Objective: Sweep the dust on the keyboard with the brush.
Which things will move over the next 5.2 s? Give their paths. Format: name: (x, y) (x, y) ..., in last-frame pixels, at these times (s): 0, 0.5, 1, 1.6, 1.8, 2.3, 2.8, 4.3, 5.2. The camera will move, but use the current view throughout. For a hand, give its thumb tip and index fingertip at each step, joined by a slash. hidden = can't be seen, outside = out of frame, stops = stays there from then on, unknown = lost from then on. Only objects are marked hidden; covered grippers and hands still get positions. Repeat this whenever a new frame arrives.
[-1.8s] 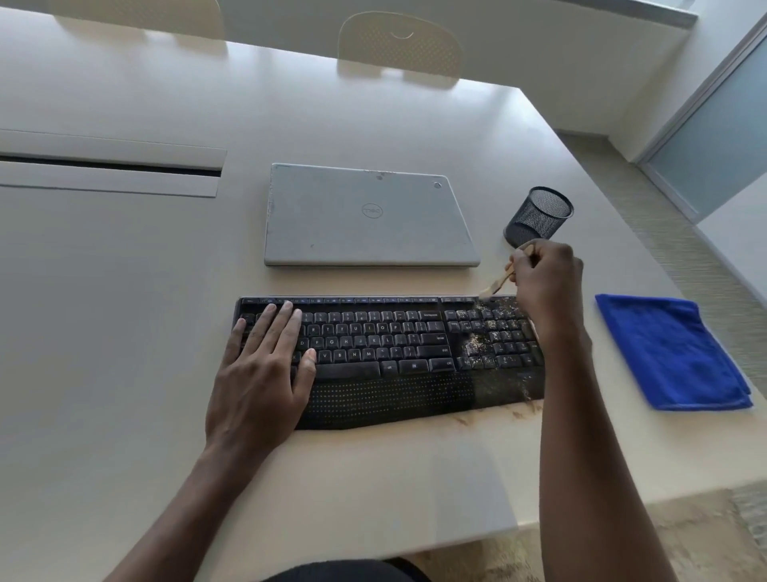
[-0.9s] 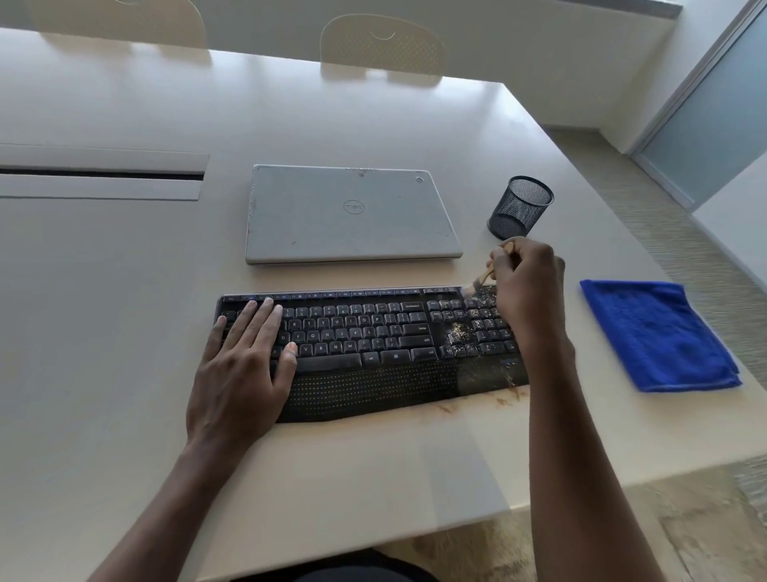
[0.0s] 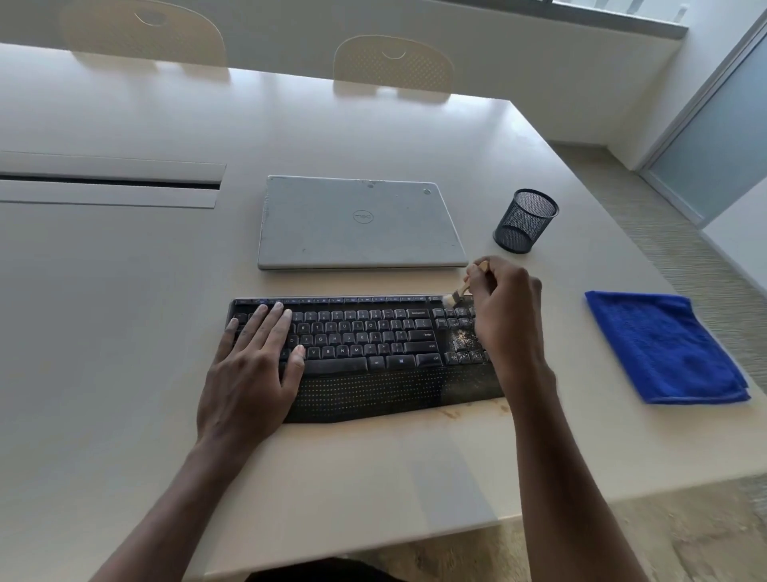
small wooden-handled brush: (466, 286) (465, 285) (472, 298) (447, 282) (448, 283) (444, 282) (458, 292) (484, 295) (488, 272)
right hand: (478, 263)/(468, 279) (476, 270)/(467, 281) (481, 275)/(474, 290) (459, 268)/(448, 270) (459, 269)/(446, 272) (460, 267)/(447, 270) (470, 278)/(457, 280) (495, 274)/(478, 276) (504, 256)/(496, 271)

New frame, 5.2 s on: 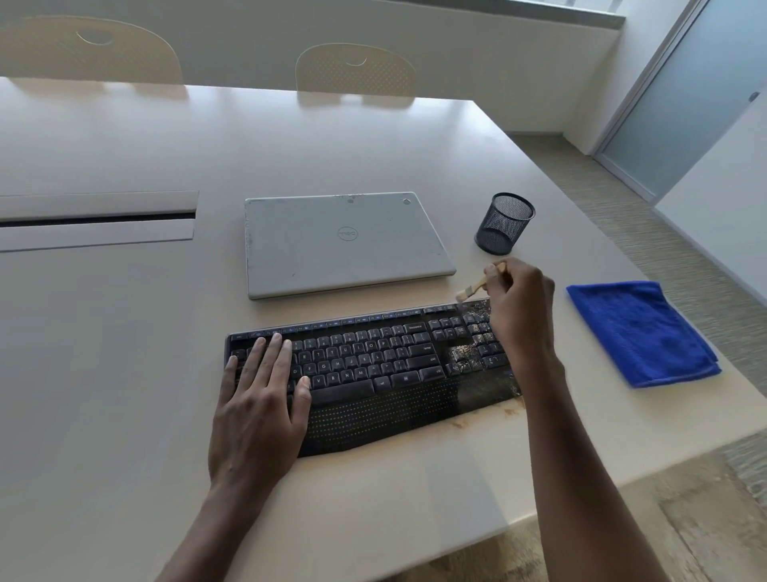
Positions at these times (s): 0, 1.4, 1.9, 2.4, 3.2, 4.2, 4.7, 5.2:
small wooden-handled brush: (481, 283) (488, 304) (479, 304) (483, 299) (460, 293) (449, 306) (457, 306) (460, 313)
right hand: (494, 267)/(488, 281) (496, 279)/(494, 300) (489, 282)/(486, 301) (492, 273)/(490, 292) (471, 275)/(459, 279) (458, 293)/(445, 297) (471, 289)/(457, 293) (467, 283)/(462, 303)

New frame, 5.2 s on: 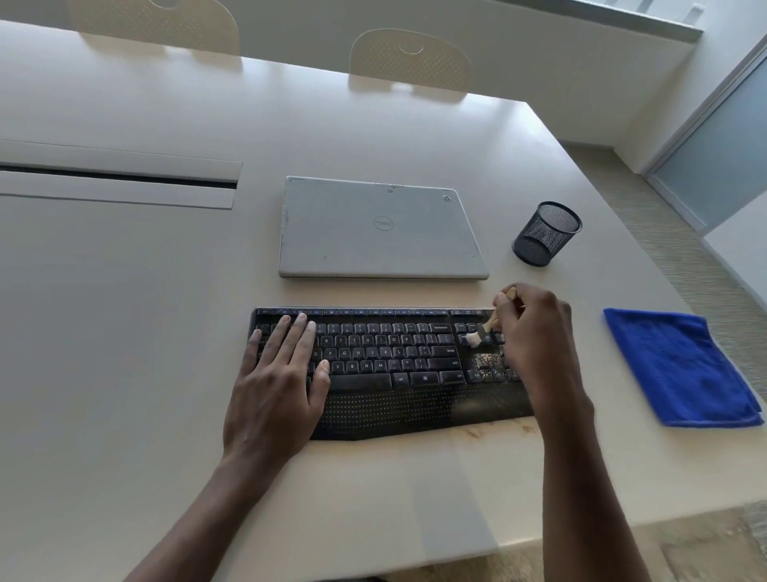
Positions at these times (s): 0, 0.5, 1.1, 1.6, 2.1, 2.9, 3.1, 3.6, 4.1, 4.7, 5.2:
small wooden-handled brush: (491, 320) (488, 323) (498, 355) (519, 346) (522, 351) (526, 363) (523, 337) (478, 329) (481, 329) (524, 345) (501, 347)
right hand: (503, 290)/(495, 310) (499, 307)/(492, 315) (511, 334)/(498, 340) (538, 328)/(525, 330) (533, 334)/(521, 335) (536, 347)/(524, 345) (534, 335)/(521, 332) (494, 316)/(478, 321) (504, 311)/(488, 318) (536, 313)/(523, 324) (511, 327)/(499, 332)

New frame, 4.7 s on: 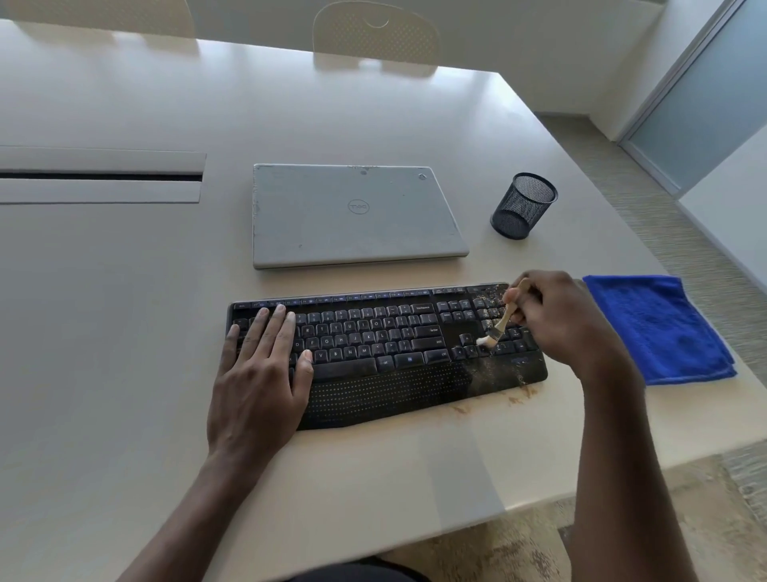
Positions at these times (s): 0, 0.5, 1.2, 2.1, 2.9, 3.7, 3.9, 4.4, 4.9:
small wooden-handled brush: (505, 318) (481, 321) (480, 327) (484, 319) (476, 322) (488, 347) (518, 356) (525, 369) (523, 373)
left hand: (298, 353)/(281, 314) (300, 353)/(280, 314) (299, 352)/(280, 314) (300, 352)/(281, 313) (363, 332)/(338, 301) stops
right hand: (514, 285)/(502, 297) (490, 301)/(478, 307) (496, 308)/(482, 312) (502, 295)/(494, 307) (485, 297)/(484, 314) (500, 317)/(494, 332) (529, 324)/(524, 343) (540, 333)/(529, 352) (540, 342)/(528, 359)

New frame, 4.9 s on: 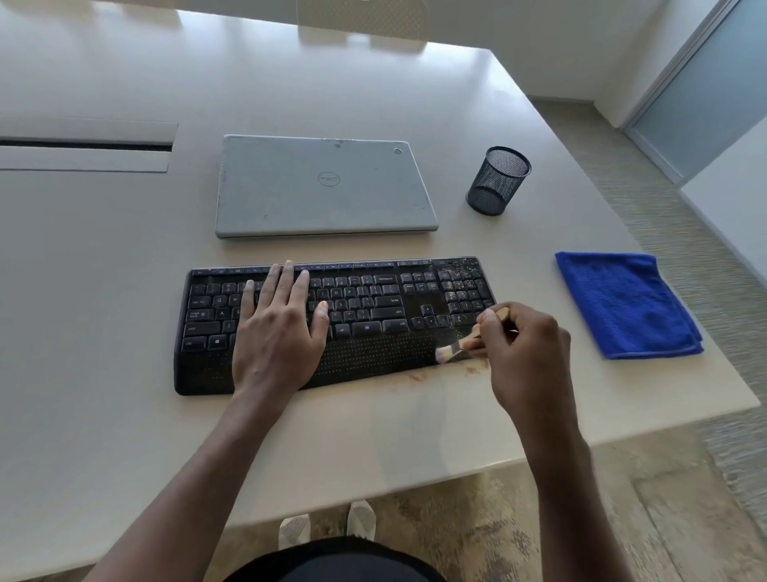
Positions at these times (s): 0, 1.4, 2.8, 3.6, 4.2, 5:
small wooden-handled brush: (470, 338) (474, 316) (491, 313) (454, 284) (452, 299) (432, 294)
right hand: (488, 307)/(476, 324) (497, 288)/(484, 306) (516, 291)/(504, 302) (468, 258)/(458, 274) (465, 269)/(459, 292) (445, 267)/(438, 289)

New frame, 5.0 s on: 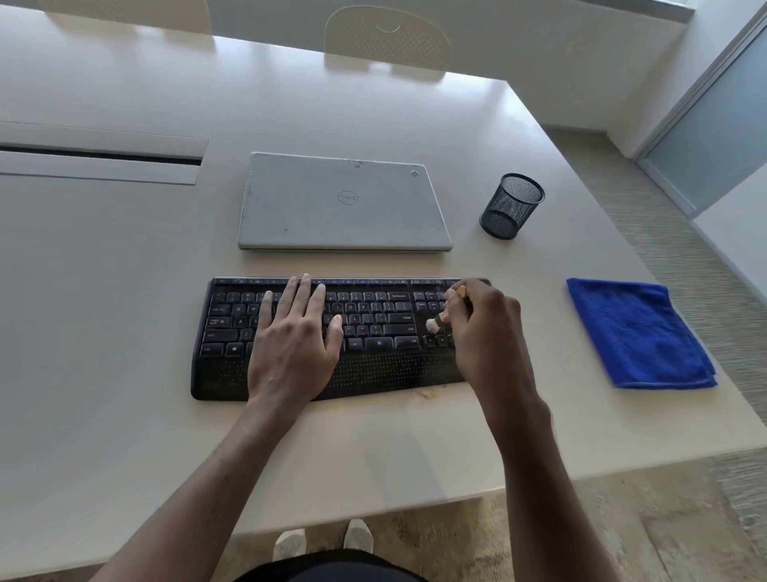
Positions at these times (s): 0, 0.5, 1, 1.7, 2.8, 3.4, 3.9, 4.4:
small wooden-handled brush: (446, 313) (442, 323) (446, 322) (452, 299) (469, 295) (474, 319) (482, 348) (471, 345)
right hand: (459, 287)/(452, 309) (456, 297)/(449, 316) (460, 297)/(450, 315) (457, 279)/(448, 286) (485, 267)/(476, 278) (484, 290)/(478, 309) (496, 318)/(487, 329) (482, 345)/(467, 343)

